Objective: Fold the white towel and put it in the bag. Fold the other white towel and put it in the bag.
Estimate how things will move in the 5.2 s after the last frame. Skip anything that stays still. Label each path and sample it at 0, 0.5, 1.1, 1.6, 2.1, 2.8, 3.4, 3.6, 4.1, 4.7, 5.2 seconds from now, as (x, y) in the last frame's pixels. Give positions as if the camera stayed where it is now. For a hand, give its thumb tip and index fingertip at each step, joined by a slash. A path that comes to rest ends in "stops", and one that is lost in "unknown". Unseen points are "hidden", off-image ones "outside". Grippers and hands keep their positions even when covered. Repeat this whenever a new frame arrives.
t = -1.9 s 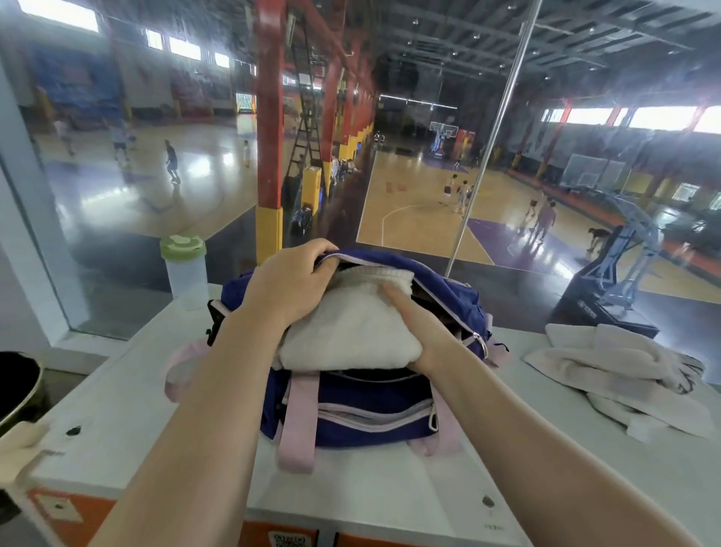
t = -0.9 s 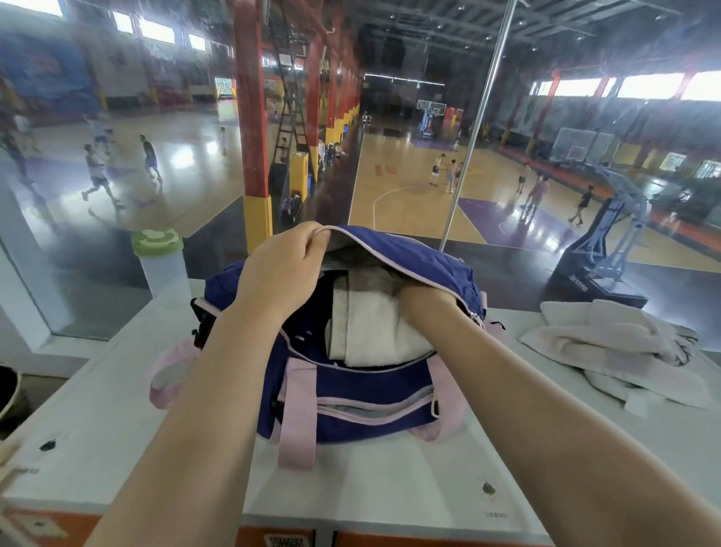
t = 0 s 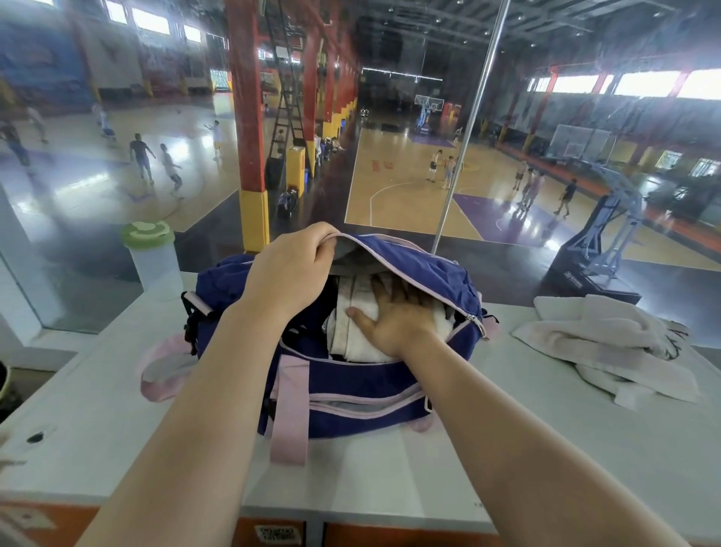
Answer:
plain white towel: (377, 319) (385, 325) (451, 344) stops
white towel with black stripe: (605, 346) (605, 346) (605, 346) (606, 342) (606, 352) (611, 392) (649, 313) (680, 302) (675, 263) (631, 355) (610, 368)
blue duffel bag with pink straps: (336, 338) (331, 331) (296, 325) stops
left hand: (328, 235)/(339, 234) (346, 283)/(355, 246) (518, 374)/(532, 342) (562, 394)/(564, 361) (565, 376)/(559, 362) (540, 349)/(545, 345) (624, 155)/(613, 147) (612, 57)/(665, 44) outside (567, 203)/(557, 208) (554, 250)/(538, 248)
right hand: (350, 308)/(374, 276) (365, 336)/(377, 303) (559, 377)/(562, 355) (655, 399)/(658, 364) (672, 409)/(655, 399) outside outside outside outside outside outside

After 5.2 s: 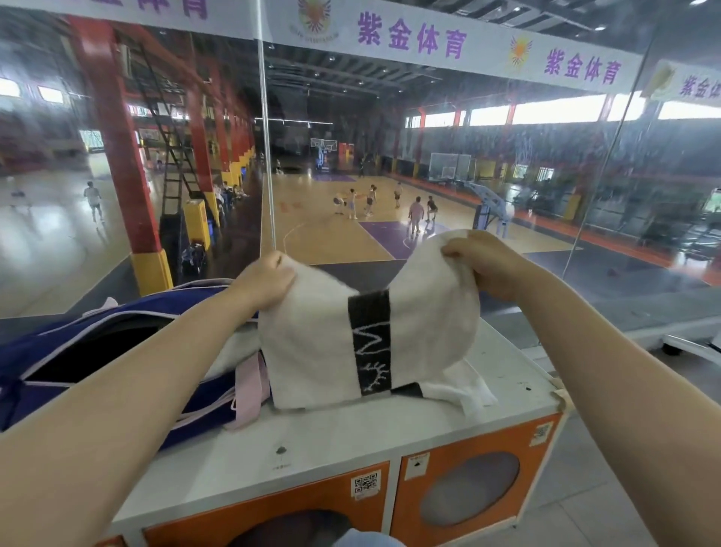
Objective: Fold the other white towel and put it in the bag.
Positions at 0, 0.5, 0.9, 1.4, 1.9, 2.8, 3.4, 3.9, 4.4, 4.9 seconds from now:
white towel with black stripe: (372, 338) (371, 367) (336, 364) (321, 342) (314, 365) (307, 357) (297, 363) (282, 364) (333, 273) (325, 308)
left hand: (293, 265)/(293, 265) (378, 281)/(380, 285) (308, 240)/(320, 248) (98, 231)/(113, 238) (203, 196)/(216, 196) (315, 240)/(315, 236) (308, 229)/(310, 237) (236, 211)/(245, 218) (194, 177)/(205, 183) (203, 177)/(215, 187)
right hand: (443, 249)/(434, 250) (444, 323)/(441, 325) (482, 401)/(487, 399) (536, 305)/(532, 296) (432, 230)/(428, 217) (315, 250)/(322, 232) (346, 374)/(328, 380) (356, 382)/(367, 394) (432, 192)/(425, 182) (430, 192)/(428, 181)

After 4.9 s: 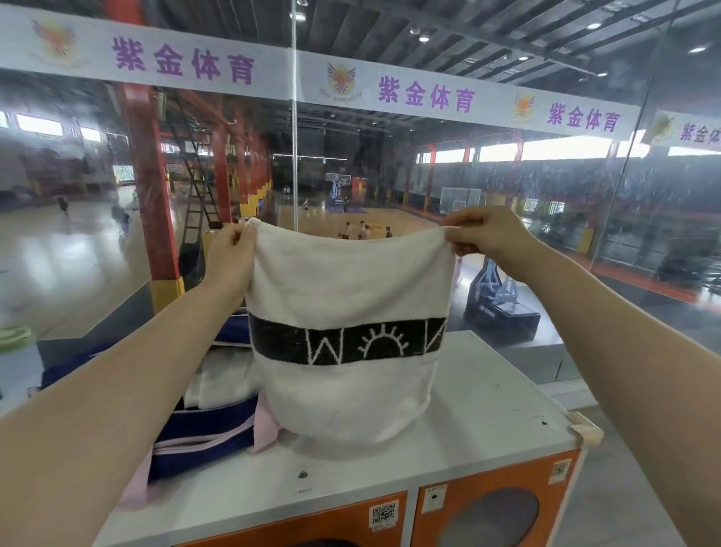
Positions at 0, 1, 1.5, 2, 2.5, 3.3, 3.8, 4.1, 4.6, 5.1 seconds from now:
white towel with black stripe: (349, 336) (387, 337) (400, 323) (407, 434) (396, 406) (403, 416) (408, 409) (386, 402) (352, 418) (356, 412)
left hand: (247, 219)/(255, 227) (314, 244)/(316, 254) (316, 265)/(325, 276) (325, 394)/(329, 405) (323, 348)/(318, 360) (390, 410)/(386, 386) (380, 411)/(374, 382) (325, 386)/(328, 380) (312, 385)/(328, 397) (321, 413)/(321, 391)
right hand: (445, 234)/(443, 224) (486, 264)/(487, 262) (509, 297)/(504, 294) (526, 459)/(511, 459) (471, 373)/(460, 371) (457, 388)/(477, 419) (457, 381)/(462, 384) (414, 348)/(422, 351) (331, 380)/(341, 388) (389, 392)/(383, 380)

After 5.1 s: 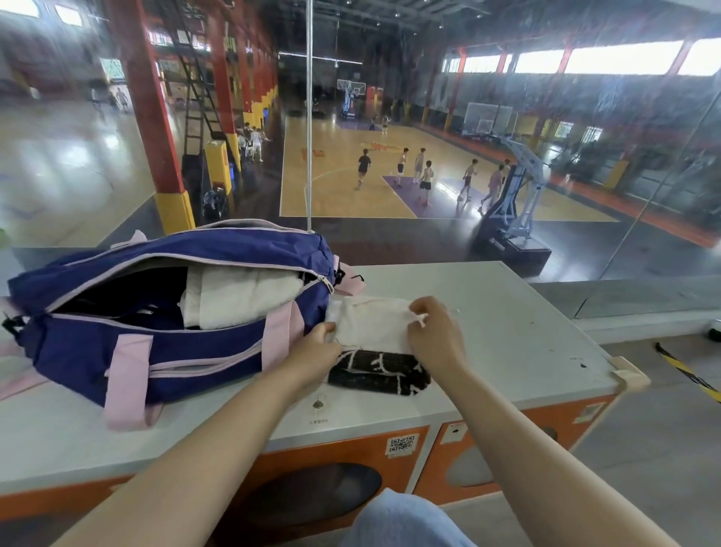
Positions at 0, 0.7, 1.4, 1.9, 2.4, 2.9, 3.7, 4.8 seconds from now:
white towel with black stripe: (377, 343) (380, 343) (187, 306) (143, 342) (137, 291) (158, 273) (147, 308) (155, 305)
blue duffel bag with pink straps: (175, 321) (175, 321) (175, 321) (175, 321) (208, 309) (199, 303) (205, 308) (205, 312)
left hand: (338, 342)/(338, 318) (350, 370)/(340, 322) (146, 299)/(174, 285) (106, 333)/(103, 276) (104, 271)/(114, 238) (109, 266)/(115, 228) (130, 219)/(150, 206) (122, 248)/(145, 234)
right hand: (417, 325)/(409, 311) (403, 326)/(405, 303) (245, 278)/(235, 260) (185, 295)/(216, 285) (177, 240)/(188, 234) (210, 246)/(216, 239) (139, 266)/(153, 237) (236, 265)/(233, 236)

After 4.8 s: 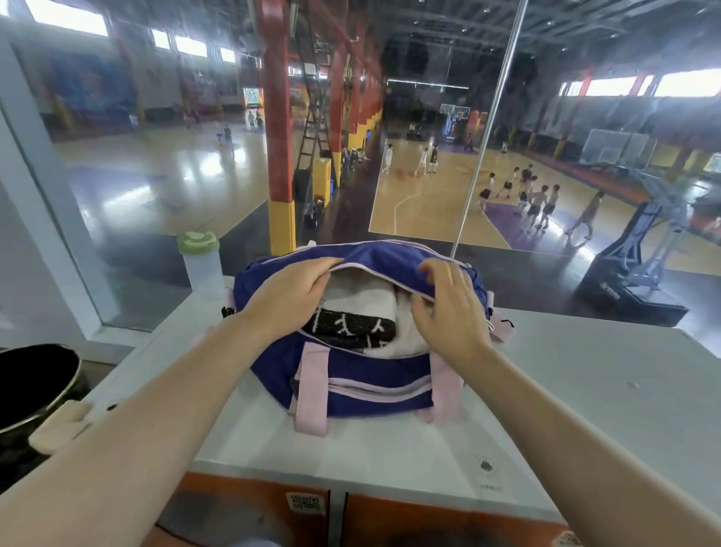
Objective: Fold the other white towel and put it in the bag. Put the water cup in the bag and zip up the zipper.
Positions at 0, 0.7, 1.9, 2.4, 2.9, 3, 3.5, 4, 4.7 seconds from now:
blue duffel bag with pink straps: (360, 333) (356, 339) (350, 323) (356, 320) (379, 327) (381, 325) (390, 326) (399, 321) (405, 320)
left hand: (326, 270)/(341, 257) (317, 309)/(339, 296) (237, 263)/(245, 250) (317, 323)/(330, 295) (433, 327)/(443, 322) (442, 331)/(440, 326) (485, 329)/(477, 323) (490, 322)/(481, 325) (460, 306)/(456, 317)
right hand: (418, 298)/(419, 270) (438, 283)/(430, 290) (316, 268)/(312, 270) (365, 299)/(348, 299) (461, 314)/(440, 311) (496, 319)/(471, 307) (487, 335)/(492, 322) (490, 325)/(489, 321) (488, 315)/(481, 324)

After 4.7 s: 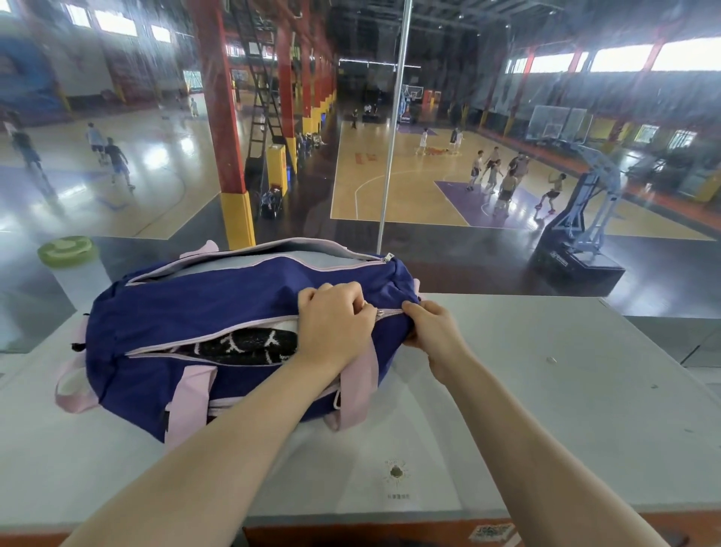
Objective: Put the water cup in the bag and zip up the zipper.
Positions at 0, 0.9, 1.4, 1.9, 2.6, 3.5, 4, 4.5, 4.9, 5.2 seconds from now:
blue duffel bag with pink straps: (250, 341) (260, 340) (278, 339) (282, 342) (267, 341) (288, 336) (286, 333) (282, 326) (279, 339) (277, 337)
clear water cup with green lid: (77, 272) (77, 272) (77, 272) (86, 273) (171, 240) (245, 260) (207, 241) (203, 256) (198, 269) (196, 272)
left hand: (365, 303)/(358, 317) (79, 331)/(79, 357) (101, 301)/(50, 300) (121, 287)/(91, 284) (184, 271)/(172, 234) (208, 276)/(206, 238) (182, 224)/(182, 238) (189, 218)/(200, 222) (173, 213)/(181, 221) (174, 220)/(182, 230)
right hand: (402, 308)/(396, 318) (373, 295)/(388, 261) (186, 299)/(195, 275) (191, 314)/(200, 300) (216, 254)/(222, 242) (249, 274)/(267, 229) (206, 263)/(210, 210) (205, 270)/(206, 223) (198, 288)/(205, 253) (199, 285)/(188, 241)

